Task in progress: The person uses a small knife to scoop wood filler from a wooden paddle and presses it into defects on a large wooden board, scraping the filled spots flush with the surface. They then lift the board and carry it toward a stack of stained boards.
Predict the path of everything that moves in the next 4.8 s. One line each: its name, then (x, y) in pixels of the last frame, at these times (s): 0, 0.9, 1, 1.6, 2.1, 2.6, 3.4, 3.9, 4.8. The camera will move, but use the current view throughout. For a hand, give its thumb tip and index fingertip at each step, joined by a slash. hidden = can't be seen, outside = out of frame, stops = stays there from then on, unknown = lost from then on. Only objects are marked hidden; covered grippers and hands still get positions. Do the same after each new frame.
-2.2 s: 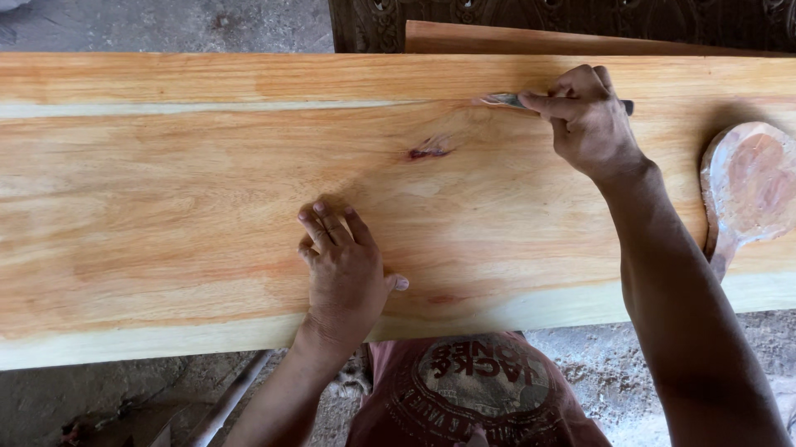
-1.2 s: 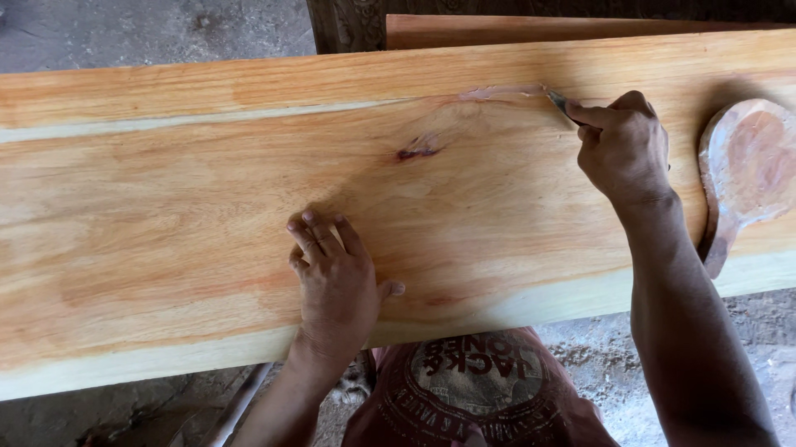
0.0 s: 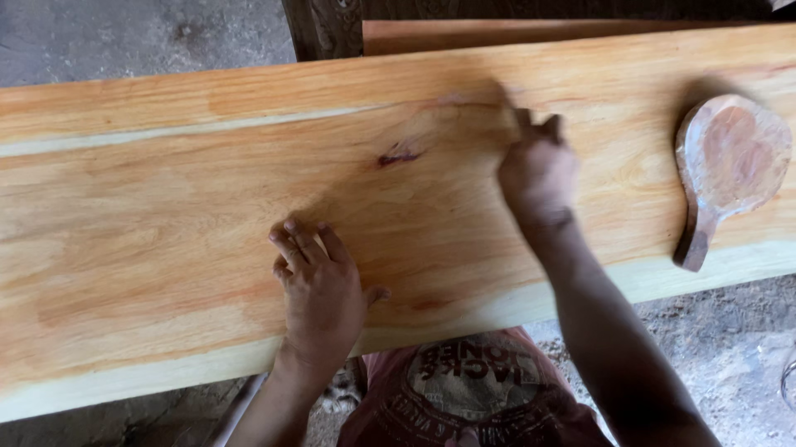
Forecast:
small knife with dark handle: (517, 118) (476, 128) (536, 117) (615, 107) (642, 100) (555, 118) (575, 119) (610, 118) (548, 121)
right hand: (509, 141)/(513, 108) (491, 140)/(480, 102) (530, 140)/(518, 102) (611, 115)/(598, 97) (631, 106)/(617, 102) (568, 136)/(569, 103) (581, 137)/(585, 109) (605, 128)/(601, 107) (569, 142)/(556, 120)

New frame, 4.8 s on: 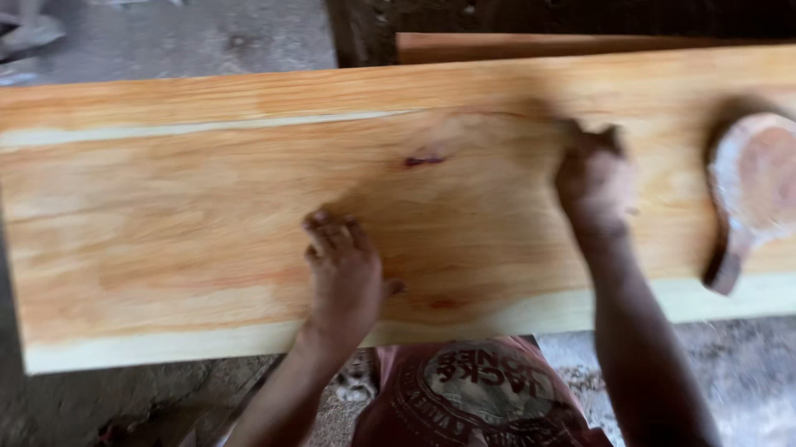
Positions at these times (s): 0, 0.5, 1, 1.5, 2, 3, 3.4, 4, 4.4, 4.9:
small knife with dark handle: (572, 132) (755, 237) (696, 244) (464, 320) (480, 312) (449, 123) (445, 140) (437, 145) (445, 142) (431, 147)
round wooden paddle with filler: (756, 184) (756, 184) (744, 203) (437, 266) (152, 234) (133, 210) (130, 209) (126, 212) (130, 210) (132, 211)
left hand: (402, 284)/(344, 211) (401, 276)/(340, 207) (496, 332)/(472, 278) (459, 322)/(464, 320) (229, 290)/(238, 284) (172, 271)/(128, 261) stops
right hand: (593, 153)/(580, 131) (707, 225)/(747, 231) (651, 258)/(665, 266) (453, 333)/(477, 322) (462, 322)/(474, 321) (455, 137)/(438, 130) (467, 142)/(449, 128) (451, 165)/(451, 142) (447, 169)/(444, 141) (442, 157)/(434, 136)

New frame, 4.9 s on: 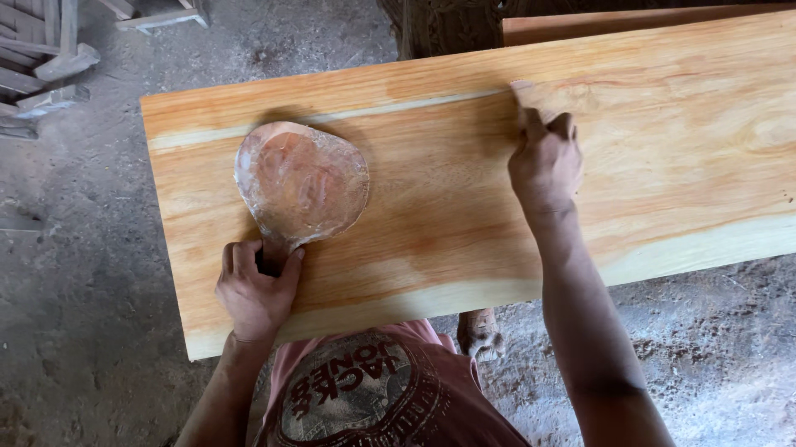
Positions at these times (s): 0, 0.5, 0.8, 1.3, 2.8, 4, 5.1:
small knife with dark handle: (530, 118) (527, 105) (527, 110) (537, 104) (586, 93) (497, 119) (459, 120)
right hand: (542, 126)/(532, 108) (533, 112)/(532, 94) (537, 125)/(525, 91) (538, 119)/(532, 102) (588, 94)/(568, 89) (504, 127)/(493, 104) (470, 131)/(460, 113)

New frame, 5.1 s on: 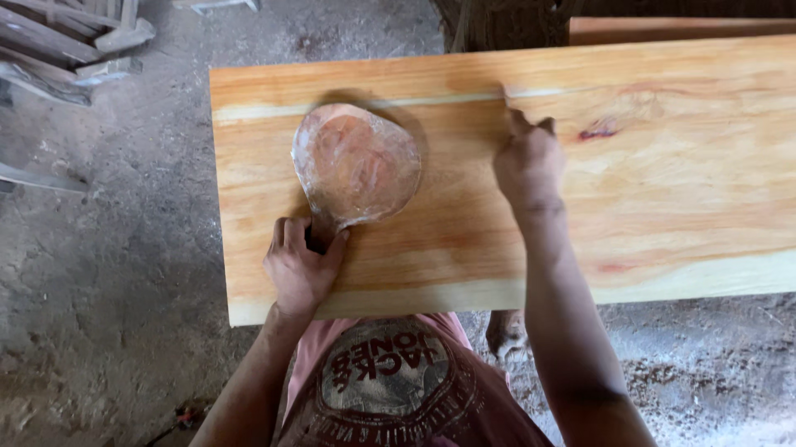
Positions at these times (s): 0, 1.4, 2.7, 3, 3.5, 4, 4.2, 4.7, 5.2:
small knife with dark handle: (514, 119) (558, 118) (611, 118) (535, 121) (589, 118) (512, 127) (627, 106) (467, 154) (624, 343)
right hand: (524, 131)/(515, 112) (561, 126)/(554, 105) (607, 123)/(592, 111) (553, 137)/(552, 115) (576, 135)/(573, 118) (534, 138)/(529, 105) (595, 107)/(600, 100) (484, 166)/(461, 135) (627, 349)/(631, 328)

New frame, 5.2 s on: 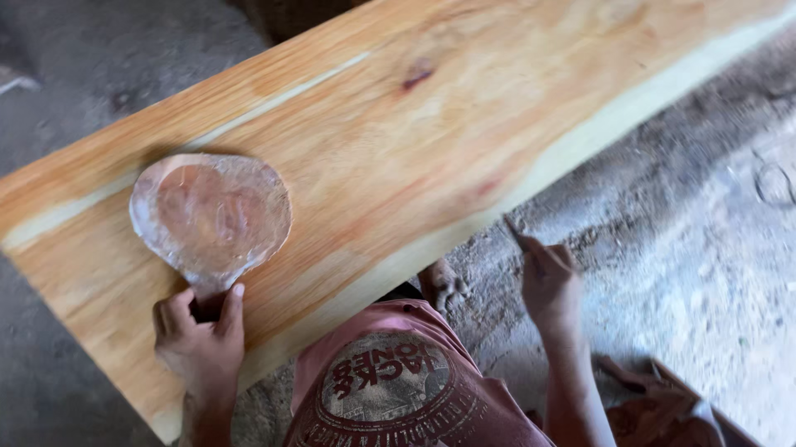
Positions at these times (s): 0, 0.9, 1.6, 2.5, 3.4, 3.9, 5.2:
small knife with dark handle: (522, 241) (590, 157) (562, 213) (594, 178) (508, 166) (457, 89) (448, 83)
round wooden paddle with filler: (211, 223) (355, 162) (354, 156) (355, 155) (322, 197) (294, 211) (296, 213)
left hand: (243, 287)/(199, 292) (352, 222)/(320, 216) (351, 214)/(321, 213) (352, 217)/(323, 219) (326, 261)/(292, 259) (312, 277)/(273, 283) (316, 281)/(276, 287)
right hand: (527, 244)/(521, 226) (576, 173)/(585, 152) (548, 203)/(544, 192) (595, 182)/(592, 174) (519, 166)/(512, 153) (473, 98)/(457, 78) (466, 105)/(448, 81)

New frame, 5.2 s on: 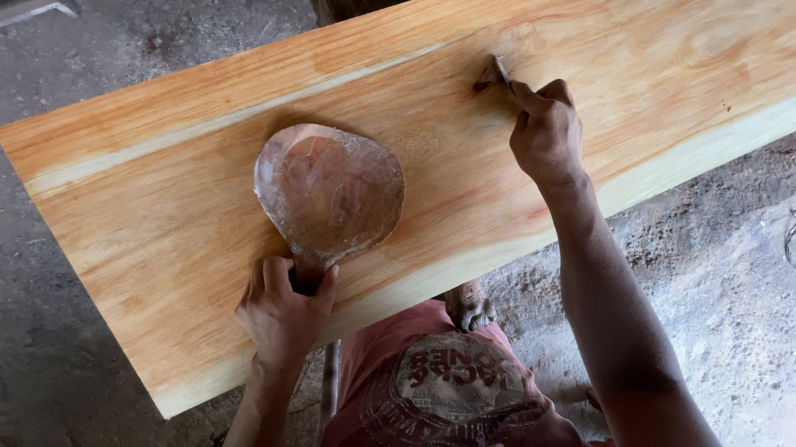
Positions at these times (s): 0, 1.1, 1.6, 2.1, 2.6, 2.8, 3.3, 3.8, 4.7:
small knife with dark handle: (511, 87) (503, 99) (501, 107) (519, 98) (464, 136) (528, 157) (621, 350) outside outside
round wooden paddle with filler: (328, 197) (329, 197) (327, 197) (328, 195) (324, 194) (320, 192) (368, 171) (597, 272) outside
left hand: (336, 271)/(296, 271) (335, 267)/(294, 267) (334, 268)/(293, 268) (334, 266)/(294, 267) (330, 268)/(290, 269) (312, 270)/(273, 263) (340, 274)/(320, 245) (548, 306)/(549, 277) (788, 371)/(791, 353)
right hand: (526, 114)/(511, 84) (518, 112)/(505, 89) (511, 122)/(499, 99) (529, 107)/(518, 88) (494, 143)/(462, 128) (545, 170)/(525, 151) (617, 356)/(621, 335) outside outside

